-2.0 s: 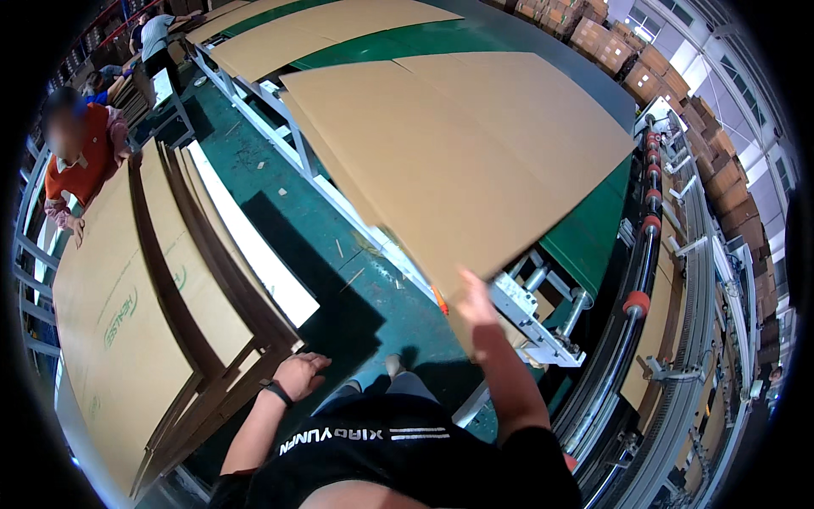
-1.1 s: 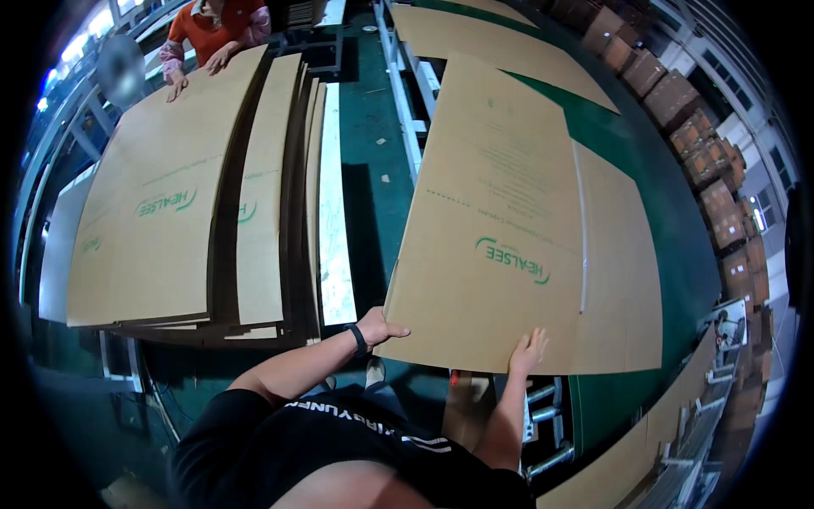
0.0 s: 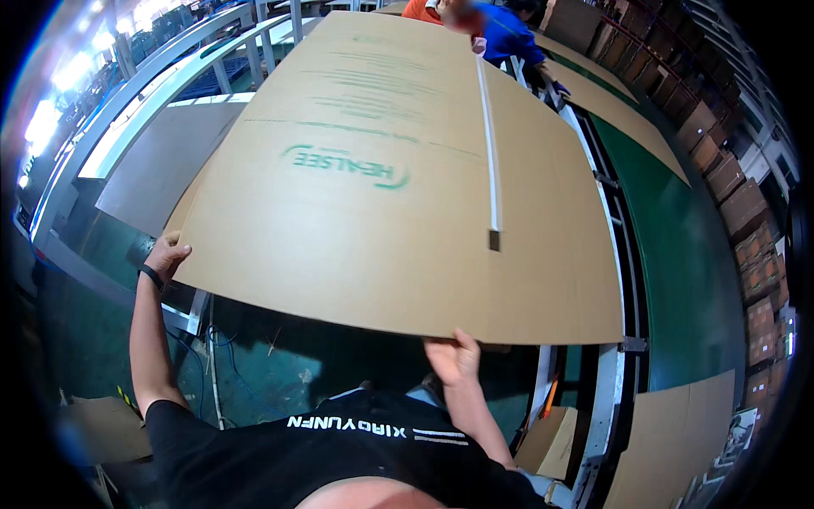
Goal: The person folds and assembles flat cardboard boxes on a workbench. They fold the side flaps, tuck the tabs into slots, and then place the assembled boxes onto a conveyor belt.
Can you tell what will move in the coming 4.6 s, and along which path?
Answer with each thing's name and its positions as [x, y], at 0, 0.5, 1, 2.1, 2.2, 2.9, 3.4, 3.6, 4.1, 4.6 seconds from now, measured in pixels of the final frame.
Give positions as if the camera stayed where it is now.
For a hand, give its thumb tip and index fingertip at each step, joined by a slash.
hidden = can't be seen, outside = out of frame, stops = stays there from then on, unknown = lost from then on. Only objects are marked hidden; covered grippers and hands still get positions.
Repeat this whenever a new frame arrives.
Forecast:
HEALSEE printed flat cardboard box: [407, 191] [397, 199] [361, 203] [401, 180] [403, 179] [412, 190] [386, 179] [358, 191] [357, 197] [360, 185]
left hand: [186, 246]/[189, 231] [372, 282]/[394, 258] [413, 300]/[417, 295] [373, 296]/[380, 276] [373, 296]/[380, 276] [371, 297]/[378, 282] [375, 295]/[374, 292] [376, 294]/[372, 291] [377, 297]/[373, 284] [377, 297]/[383, 264]
right hand: [455, 329]/[452, 306] [359, 305]/[351, 309] [452, 259]/[457, 246] [434, 283]/[444, 261] [436, 284]/[445, 261] [640, 295]/[637, 294] [571, 229]/[577, 205] [443, 267]/[428, 241] [416, 291]/[397, 269] [508, 258]/[516, 241]

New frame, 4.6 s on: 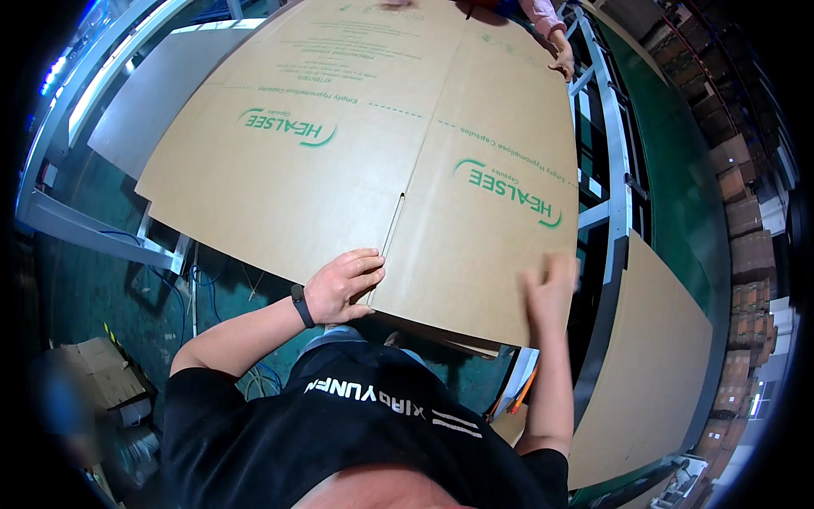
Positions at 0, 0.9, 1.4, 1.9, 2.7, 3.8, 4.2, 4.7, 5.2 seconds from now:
HEALSEE printed flat cardboard box: [375, 159] [366, 147] [373, 162] [372, 164] [368, 155] [411, 137] [489, 184] [540, 198] [540, 198]
HEALSEE printed flat cardboard box: [649, 356] [649, 356] [649, 356] [649, 356] [649, 356] [649, 356] [649, 356] [636, 388] [666, 393]
left hand: [374, 309]/[387, 273] [374, 309]/[393, 275] [370, 315]/[387, 286] [369, 320]/[385, 288] [366, 308]/[386, 274] [320, 290]/[339, 267] [284, 266]/[297, 235] [300, 265]/[300, 250] [471, 373]/[479, 368]
right hand: [530, 283]/[545, 265] [590, 231]/[579, 239] [591, 219]/[582, 235] [592, 221]/[587, 240] [575, 214]/[573, 227] [533, 220]/[549, 234] [500, 217]/[525, 212] [561, 468]/[562, 476] [599, 395]/[601, 388]

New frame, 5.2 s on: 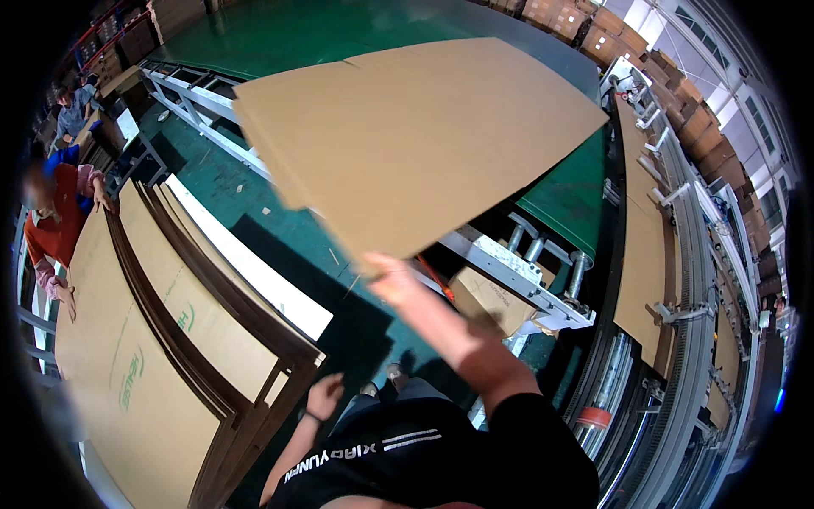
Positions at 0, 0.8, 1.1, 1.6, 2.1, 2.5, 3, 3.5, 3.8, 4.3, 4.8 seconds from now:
HEALSEE printed flat cardboard box: [420, 134] [400, 131] [338, 143] [136, 397] [133, 397] [129, 427] [152, 398] [131, 442] [141, 458] [129, 459] [135, 461]
left hand: [338, 391]/[338, 378] [380, 249]/[377, 246] [285, 252]/[283, 248] unknown
right hand: [368, 270]/[364, 260] [493, 195]/[510, 197] [460, 179]/[448, 179] [324, 283]/[307, 265] outside [270, 488]/[271, 484] [352, 191]/[345, 189] [171, 407]/[153, 385] [212, 451]/[195, 451] [209, 490]/[195, 488] [211, 490]/[199, 487]

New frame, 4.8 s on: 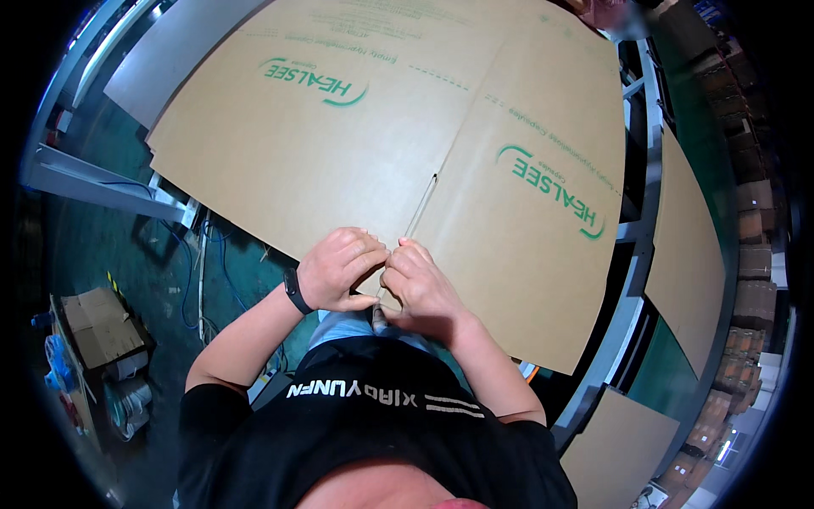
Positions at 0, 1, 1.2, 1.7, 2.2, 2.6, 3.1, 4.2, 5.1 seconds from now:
HEALSEE printed flat cardboard box: [401, 153] [408, 147] [409, 144] [405, 150] [394, 142] [394, 132] [391, 135] [399, 140] [424, 127]
left hand: [381, 297]/[386, 254] [377, 293]/[388, 244] [378, 293]/[382, 245] [385, 298]/[391, 253] [388, 305]/[402, 259] [384, 304]/[402, 266] [383, 312]/[401, 267] [388, 305]/[383, 292] [375, 301]/[392, 276]
right hand: [387, 302]/[394, 289] [387, 299]/[396, 286] [394, 300]/[400, 292] [386, 301]/[395, 287] [389, 305]/[397, 279] [391, 308]/[400, 281] [402, 318]/[424, 301] [399, 312]/[419, 297] [579, 319]/[572, 317]

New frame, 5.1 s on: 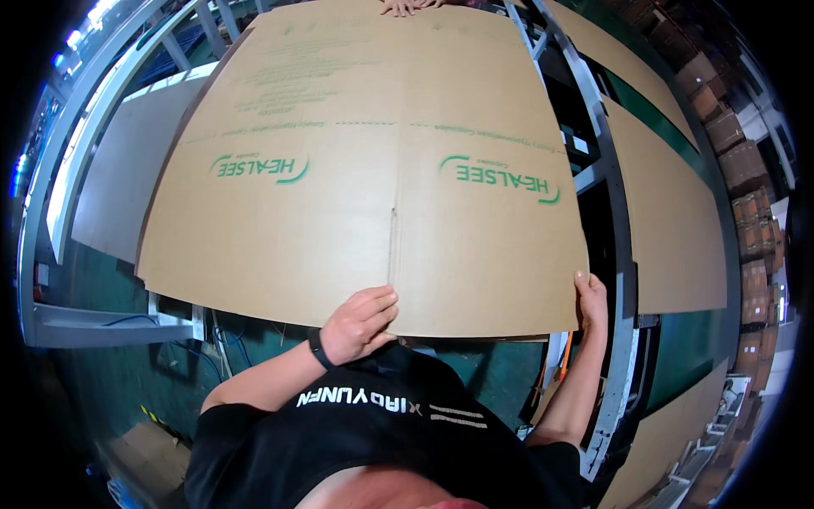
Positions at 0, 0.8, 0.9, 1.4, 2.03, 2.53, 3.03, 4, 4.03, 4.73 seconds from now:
HEALSEE printed flat cardboard box: [369, 172] [421, 169] [432, 169] [452, 157] [452, 157] [452, 157] [452, 157] hidden hidden hidden
HEALSEE printed flat cardboard box: [668, 439] [668, 439] [668, 439] [676, 375] [691, 331] [746, 365] [710, 297] [547, 237] [523, 226] [533, 231]
left hand: [390, 335]/[395, 309] [393, 342]/[396, 317] [383, 336]/[391, 313] [362, 310]/[357, 283] [436, 350]/[436, 344] [612, 346]/[609, 350] [629, 317]/[626, 310] [162, 326]/[167, 288] [155, 320]/[157, 286] [421, 367]/[433, 353]
right hand: [576, 271]/[570, 272] [569, 279]/[567, 280] [573, 281]/[575, 276] [625, 437]/[631, 441] [617, 414]/[615, 410] unknown

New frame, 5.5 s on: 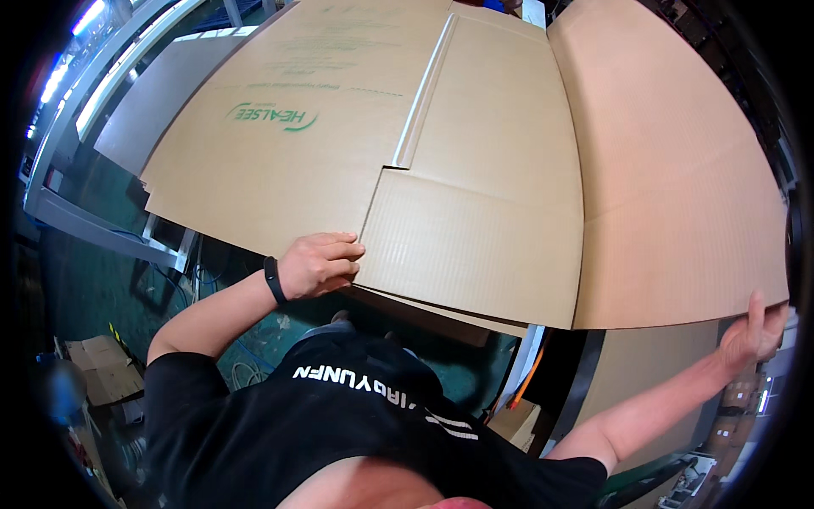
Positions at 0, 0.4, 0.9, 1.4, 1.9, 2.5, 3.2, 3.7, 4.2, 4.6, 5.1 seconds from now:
HEALSEE printed flat cardboard box: [426, 165] [331, 155] [340, 155] [349, 153] [349, 153] [355, 156] [353, 150] [351, 149] [340, 157] stops
left hand: [345, 283]/[354, 269] [349, 282]/[352, 269] [355, 279]/[351, 266] [351, 283]/[344, 258] [356, 283]/[350, 248] [354, 280]/[349, 240] [353, 284]/[364, 245] [352, 285]/[361, 245] [352, 285]/[368, 266] [352, 287]/[353, 278] [350, 280]/[356, 245]
right hand: [759, 294]/[775, 274] [387, 270]/[374, 243] [368, 278]/[351, 253] [361, 282]/[359, 271] [362, 283]/[357, 263] [362, 282]/[358, 268] [547, 278]/[560, 267] [545, 277]/[554, 271] [412, 284]/[409, 247] [423, 280]/[411, 261] [428, 295]/[410, 267]

